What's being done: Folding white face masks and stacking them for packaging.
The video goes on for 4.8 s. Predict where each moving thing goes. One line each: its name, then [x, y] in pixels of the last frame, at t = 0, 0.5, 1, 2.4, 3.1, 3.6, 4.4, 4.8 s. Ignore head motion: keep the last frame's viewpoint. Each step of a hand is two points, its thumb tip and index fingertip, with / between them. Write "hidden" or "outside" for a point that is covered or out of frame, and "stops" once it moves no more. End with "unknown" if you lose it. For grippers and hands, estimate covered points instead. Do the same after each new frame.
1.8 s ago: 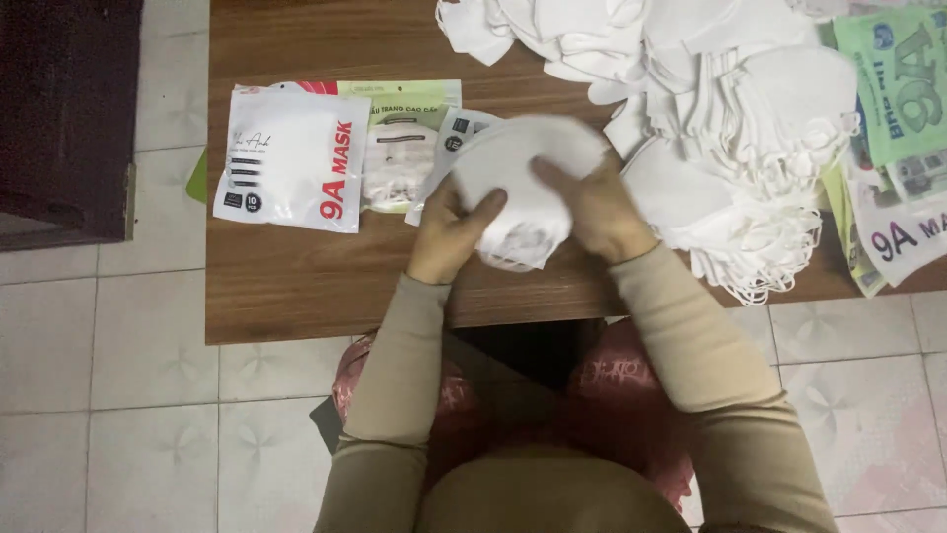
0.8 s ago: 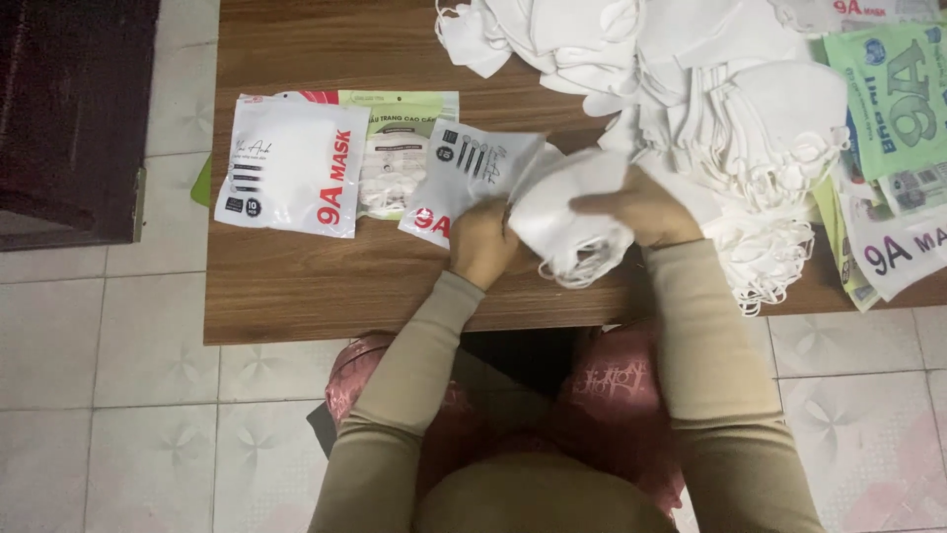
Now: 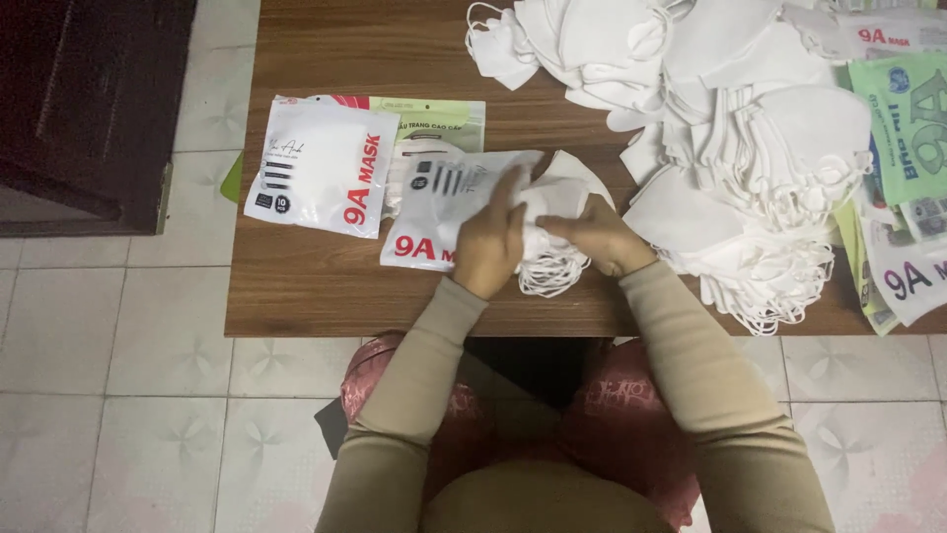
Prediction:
white 9A MASK pouch: [451, 210] [490, 241] [478, 255] [488, 224] [435, 157] [423, 143] stops
white 9A MASK pouch: [323, 166] [323, 166] [323, 166] [323, 166] [310, 160] [298, 153] stops
left hand: [524, 203]/[517, 165] [563, 254]/[573, 231] [572, 271]/[601, 249] [422, 172]/[419, 178] [376, 241]/[331, 153] [364, 204]/[313, 158] [522, 195]/[517, 172] [515, 197]/[509, 183]
right hand: [537, 225]/[545, 207] [527, 250]/[551, 221] [547, 262]/[537, 236] [614, 169]/[553, 149] [454, 148]/[471, 142] [440, 134]/[468, 116] [582, 201]/[597, 163] [578, 201]/[581, 181]

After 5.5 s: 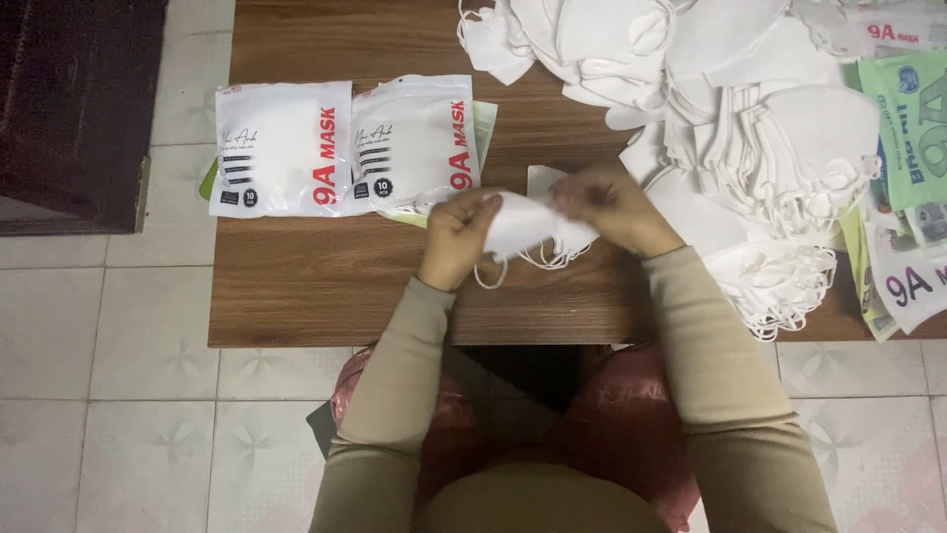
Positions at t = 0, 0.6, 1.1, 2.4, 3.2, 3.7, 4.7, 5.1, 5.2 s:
stack of white face masks: [518, 225] [491, 215] [477, 204] [484, 225] [484, 217] [489, 215] [514, 222] stops
white face mask: [562, 207] [562, 209] [580, 227] [537, 235] hidden hidden hidden hidden hidden
white face mask: [541, 184] [541, 184] [541, 184] [541, 184] [554, 191] [578, 175] hidden hidden hidden
left hand: [495, 200]/[500, 191] [467, 186]/[469, 181] [458, 185]/[459, 179] [480, 196]/[485, 187] [446, 187]/[452, 178] [461, 187]/[463, 176] [472, 190]/[474, 185] [479, 197]/[481, 184] [480, 197]/[482, 185]
right hand: [554, 207]/[557, 197] [581, 199]/[589, 181] [605, 208]/[614, 186] [549, 226]/[557, 210] [567, 184]/[582, 166] [604, 158]/[603, 149] [629, 148]/[632, 133] [782, 156]/[796, 141] [790, 148]/[789, 143]

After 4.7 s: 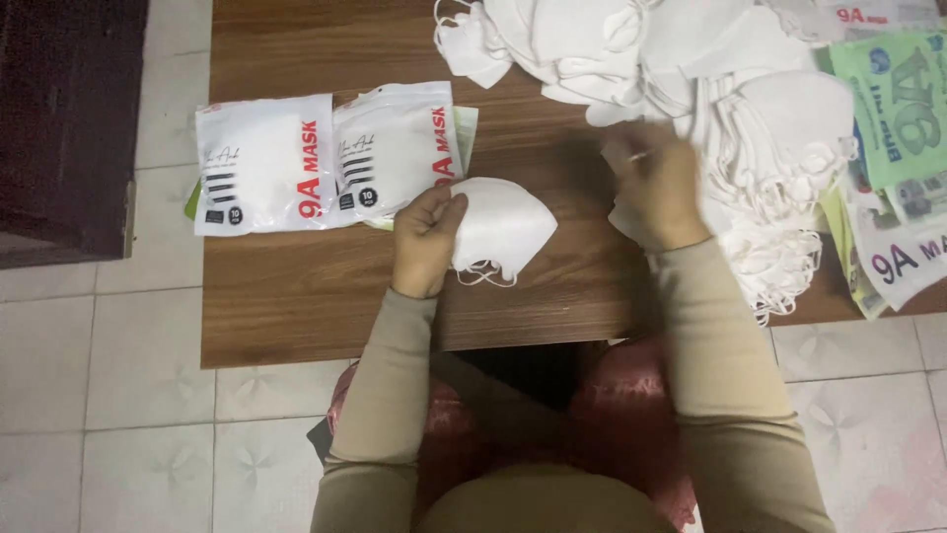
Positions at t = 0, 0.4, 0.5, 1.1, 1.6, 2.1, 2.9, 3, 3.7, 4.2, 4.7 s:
stack of white face masks: [502, 225] [505, 225] [506, 224] [495, 218] [463, 206] [463, 206] [475, 214] [478, 214] [480, 213] [483, 216] [505, 232]
white face mask: hidden [796, 110] [802, 111] [539, 193] [542, 191] [540, 220] [531, 210] [519, 211] hidden hidden hidden
white face mask: hidden hidden hidden hidden hidden hidden [579, 236] [579, 236] [565, 214] [591, 218] [522, 234]
left hand: [458, 196]/[461, 190] [465, 202]/[466, 190] [466, 202]/[468, 190] [461, 196]/[462, 182] [423, 188]/[423, 170] [419, 185]/[419, 169] [447, 191]/[446, 179] [448, 190]/[448, 179] [435, 188]/[435, 178] [452, 192]/[451, 183] [475, 201]/[472, 191]
right hand: [611, 147]/[614, 132] [764, 146]/[777, 131] [771, 139]/[771, 133] [548, 214]/[556, 209] [537, 220]/[554, 193] [552, 202]/[562, 184] [565, 184]/[575, 174] [557, 187]/[565, 178] [576, 203]/[586, 171] [611, 204]/[616, 184] [526, 226]/[536, 176]

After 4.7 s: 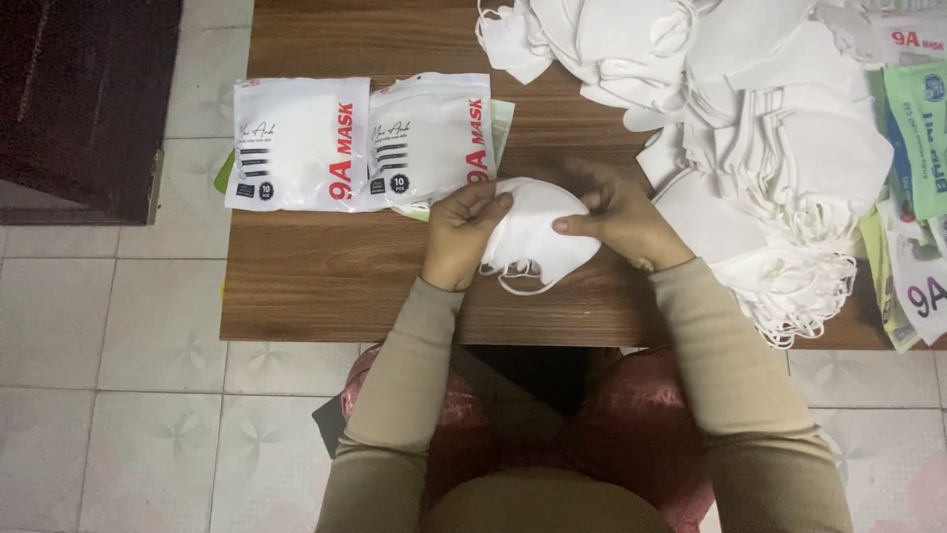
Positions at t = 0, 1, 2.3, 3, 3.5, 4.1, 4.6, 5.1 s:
stack of white face masks: [533, 230] [562, 238] [570, 238] [571, 237] [565, 239] [574, 229] [571, 234] [579, 241]
white face mask: hidden hidden hidden [811, 145] [597, 222] hidden hidden hidden
white face mask: hidden hidden hidden hidden hidden [697, 208] [693, 213] [589, 231]
left hand: [506, 196]/[503, 186] [530, 212]/[540, 194] [539, 210]/[552, 197] [545, 214]/[555, 198] [556, 208]/[558, 199] [538, 210]/[538, 198] [537, 217]/[549, 203] [560, 209]/[563, 208]
right hand: [555, 225]/[567, 176] [769, 172]/[783, 152] [787, 172]/[795, 173] [806, 176]/[811, 164] [619, 204]/[627, 185] [703, 180]/[740, 145] [715, 191]/[722, 176] [586, 211]/[590, 198]

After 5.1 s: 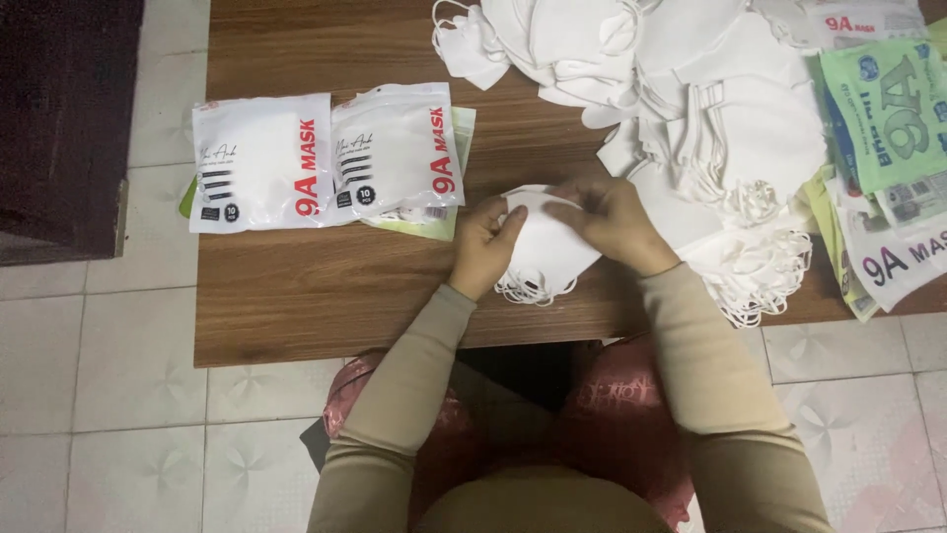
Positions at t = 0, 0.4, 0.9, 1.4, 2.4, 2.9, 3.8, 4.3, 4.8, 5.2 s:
stack of white face masks: [546, 240] [547, 236] [551, 241] [539, 243] [526, 236] [538, 243] [541, 266] [541, 266] [547, 249] [547, 248]
small stack of white face masks: hidden hidden hidden hidden hidden [462, 189] [493, 214] [496, 211] [468, 199] [467, 201]
left hand: [525, 210]/[529, 210] [519, 202]/[517, 205] [532, 209]/[533, 205] [510, 199]/[530, 227] [481, 197]/[467, 163] [405, 175]/[401, 157] [461, 188]/[469, 176] [457, 188]/[465, 173] [416, 179]/[430, 168] [418, 177]/[432, 168]
right hand: [550, 210]/[553, 198] [721, 179]/[744, 151] [660, 186]/[656, 173] [522, 248]/[525, 233] [554, 199]/[555, 190] [539, 232]/[557, 196] [534, 239]/[544, 211] [536, 217]/[551, 182] [562, 231]/[569, 210] [563, 229]/[568, 211]

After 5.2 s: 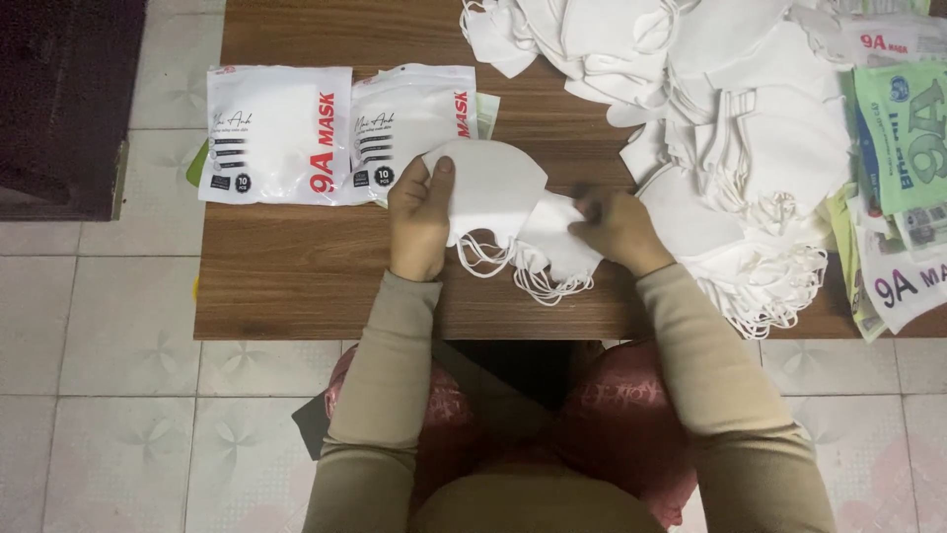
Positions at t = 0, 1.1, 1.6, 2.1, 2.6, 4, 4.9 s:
stack of white face masks: [561, 243] [562, 271] [562, 243] [556, 259] [556, 259] [566, 248] [559, 242]
small stack of white face masks: [488, 188] [527, 220] [483, 178] [489, 181] [543, 212] [506, 181] [514, 193]
white face mask: hidden hidden [566, 228] [605, 198] [558, 215] hidden hidden
white face mask: hidden hidden hidden hidden hidden [572, 236] [616, 197]
left hand: [440, 159]/[454, 151] [502, 185]/[508, 182] [422, 161]/[435, 146] [448, 164]/[459, 154] [504, 184]/[515, 181] [462, 168]/[468, 151] [481, 170]/[478, 161]
right hand: [578, 225]/[584, 207] [548, 209]/[550, 199] [577, 227]/[589, 204] [626, 186]/[627, 174] [579, 198]/[580, 185] [564, 206]/[582, 183] [631, 193]/[634, 189]

